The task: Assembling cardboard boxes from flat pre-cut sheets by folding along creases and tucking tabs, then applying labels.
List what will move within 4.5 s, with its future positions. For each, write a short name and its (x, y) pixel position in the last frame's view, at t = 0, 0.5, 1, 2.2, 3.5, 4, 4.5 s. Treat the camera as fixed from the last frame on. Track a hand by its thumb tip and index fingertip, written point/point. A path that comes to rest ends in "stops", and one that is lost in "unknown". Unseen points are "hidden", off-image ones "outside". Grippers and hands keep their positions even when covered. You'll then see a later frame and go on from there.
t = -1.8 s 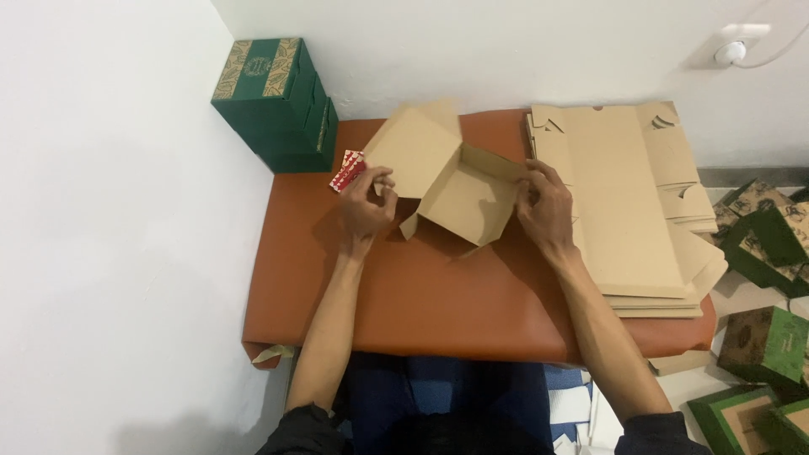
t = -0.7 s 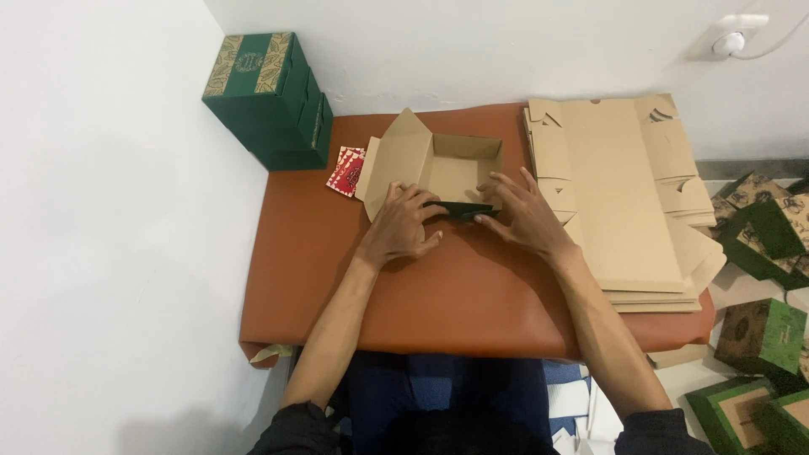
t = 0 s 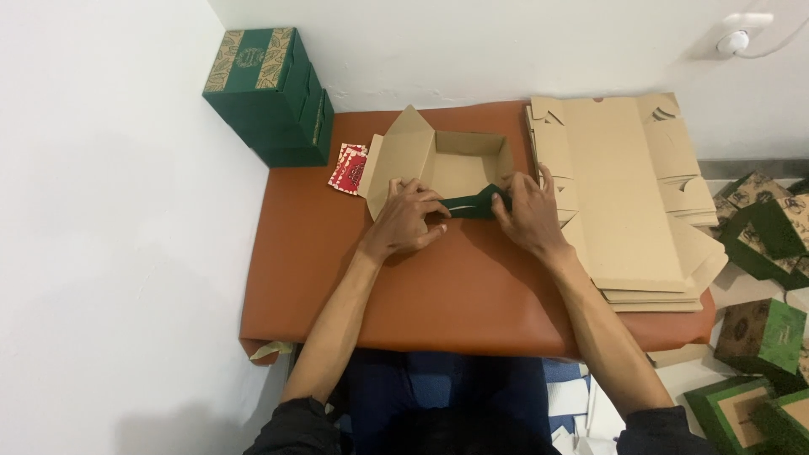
red card with patterned border: (349, 172) (349, 172) (349, 172) (349, 172) (352, 163) (359, 148) (458, 188)
left hand: (444, 231)/(446, 217) (442, 232)/(446, 216) (409, 224)/(432, 221) (450, 199)/(442, 193) (353, 178)/(340, 166) (356, 157)/(348, 145) (432, 183)/(432, 179)
right hand: (495, 195)/(504, 190) (480, 203)/(489, 194) (471, 211)/(487, 202) (471, 210)/(483, 200) (498, 193)/(497, 187) (500, 185)/(501, 182) (480, 189)/(480, 176)

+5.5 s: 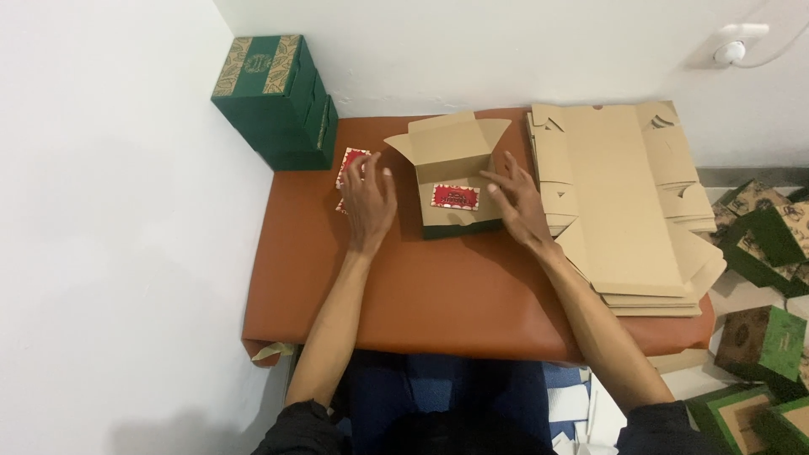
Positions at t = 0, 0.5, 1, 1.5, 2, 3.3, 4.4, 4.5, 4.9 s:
green and gold cardboard box: (454, 181) (452, 204) (457, 200) (466, 197) (465, 201) (466, 195) stops
left hand: (387, 173)/(382, 154) (420, 195)/(414, 155) (408, 174)/(377, 140) (412, 180)/(409, 175) (422, 190)/(426, 163) (431, 227)/(442, 181) (428, 208)/(440, 192) (428, 210)/(439, 195) (441, 227)/(452, 202)
right hand: (489, 184)/(479, 174) (500, 179)/(502, 150) (515, 174)/(559, 149) (518, 171)/(527, 165) (514, 180)/(516, 157) (509, 206)/(495, 171) (484, 215)/(480, 194) (483, 215)/(476, 203) (465, 227)/(457, 207)

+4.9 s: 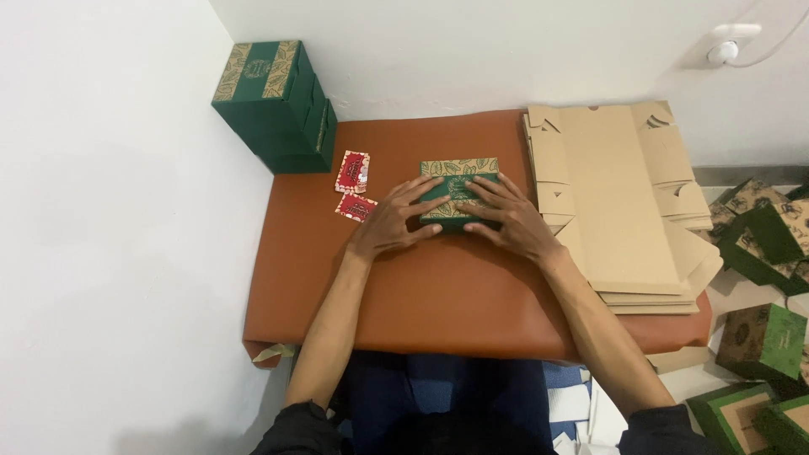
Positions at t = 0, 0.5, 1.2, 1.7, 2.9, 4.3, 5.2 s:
green and gold cardboard box: (460, 195) (461, 197) (461, 196) (461, 189) (214, 52) (275, 42) (275, 42)
flat pre-cut box sheet, green on one side: (609, 197) (609, 197) (609, 197) (609, 197) (609, 197) (608, 183) (481, 199)
left hand: (441, 227)/(452, 202) (439, 230)/(451, 206) (437, 239)/(441, 185) (446, 233)/(438, 167) (302, 86)/(227, 58) (533, 159)/(526, 159) (413, 169)/(405, 167)
right hand: (465, 227)/(457, 207) (466, 222)/(457, 210) (480, 223)/(470, 206) (491, 211)/(477, 190) (305, 96)/(284, 49) (652, 157)/(679, 144) (536, 184)/(547, 156)

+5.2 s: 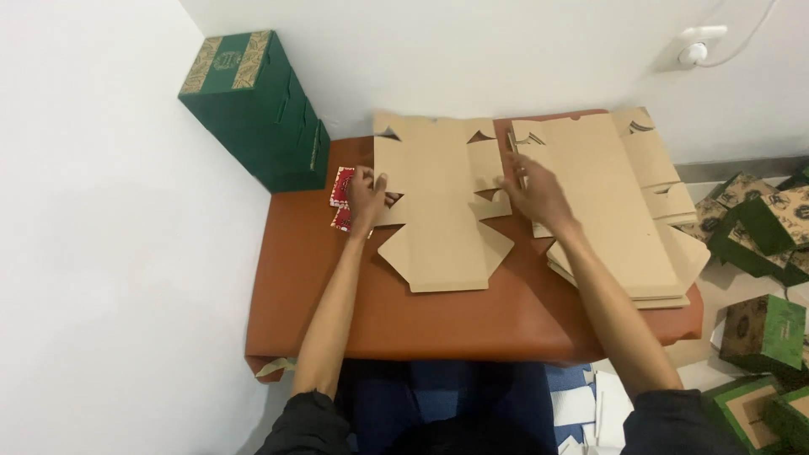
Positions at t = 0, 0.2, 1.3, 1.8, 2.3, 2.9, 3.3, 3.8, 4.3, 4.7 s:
flat pre-cut box sheet, green on one side: (441, 202) (433, 205) (419, 192) stops
left hand: (385, 176)/(377, 174) (384, 187)/(369, 177) (400, 199)/(383, 176) (387, 188)/(380, 218) (406, 215)/(404, 240) (416, 246)/(422, 233) (392, 246)/(390, 241) (409, 279)/(413, 264) (423, 276)/(419, 261) (422, 271)/(418, 257)
right hand: (500, 184)/(510, 157) (485, 195)/(482, 177) (452, 208)/(445, 207) (455, 246)/(455, 239) (454, 248)/(457, 240) (452, 248)/(451, 239) (460, 232)/(479, 231) (457, 250)/(465, 246) (451, 274)/(454, 259) (449, 274)/(455, 256)

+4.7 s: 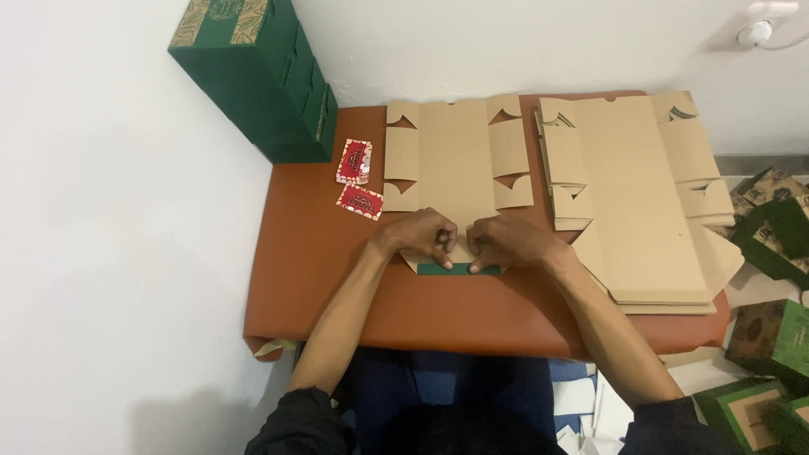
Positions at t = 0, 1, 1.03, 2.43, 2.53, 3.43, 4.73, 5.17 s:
flat pre-cut box sheet, green on one side: (456, 186) (458, 187) (458, 187) (461, 185) (461, 183) (465, 165) (461, 181) (462, 180)
left hand: (447, 268)/(444, 252) (409, 167)/(404, 169) (411, 166)/(407, 170) (412, 206)/(416, 173) (414, 207)/(419, 181) (429, 193)/(428, 186) (431, 188)/(408, 146) (456, 196)/(452, 168)
right hand: (477, 273)/(485, 255) (491, 210)/(492, 158) (492, 209)/(489, 159) (510, 199)/(501, 186) (511, 200)/(503, 192) (499, 203)/(505, 189) (480, 197)/(485, 173) (472, 203)/(474, 176)

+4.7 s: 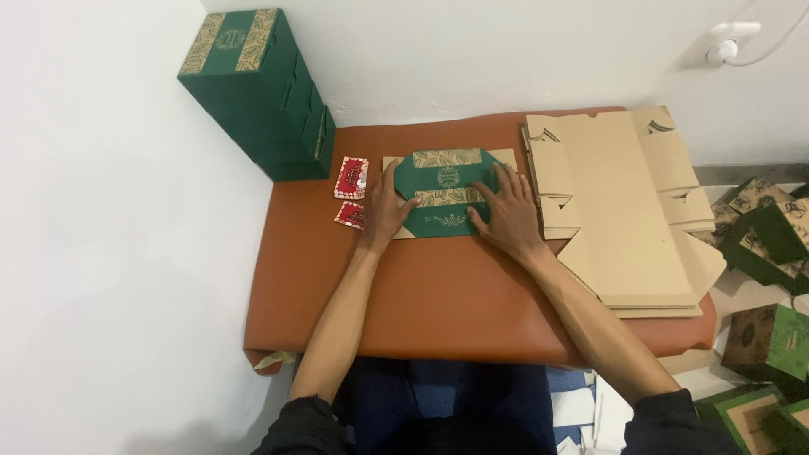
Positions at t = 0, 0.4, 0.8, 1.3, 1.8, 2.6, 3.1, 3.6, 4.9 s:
flat pre-cut box sheet, green on one side: (449, 192) (450, 191) (451, 190) (450, 193) (450, 190) (451, 192) (449, 196) (451, 198) (449, 209)
left hand: (421, 200)/(397, 160) (445, 207)/(441, 180) (450, 212)/(442, 181) (434, 200)/(416, 166) (426, 203)/(390, 139) (424, 213)/(410, 152) (419, 207)/(423, 186) (389, 222)/(418, 206) (440, 242)/(438, 221)
right hand: (468, 207)/(472, 184) (461, 213)/(462, 187) (457, 217)/(462, 187) (481, 199)/(475, 178) (474, 202)/(503, 151) (483, 202)/(509, 166) (485, 207)/(493, 199) (509, 220)/(489, 215) (469, 234)/(453, 216)

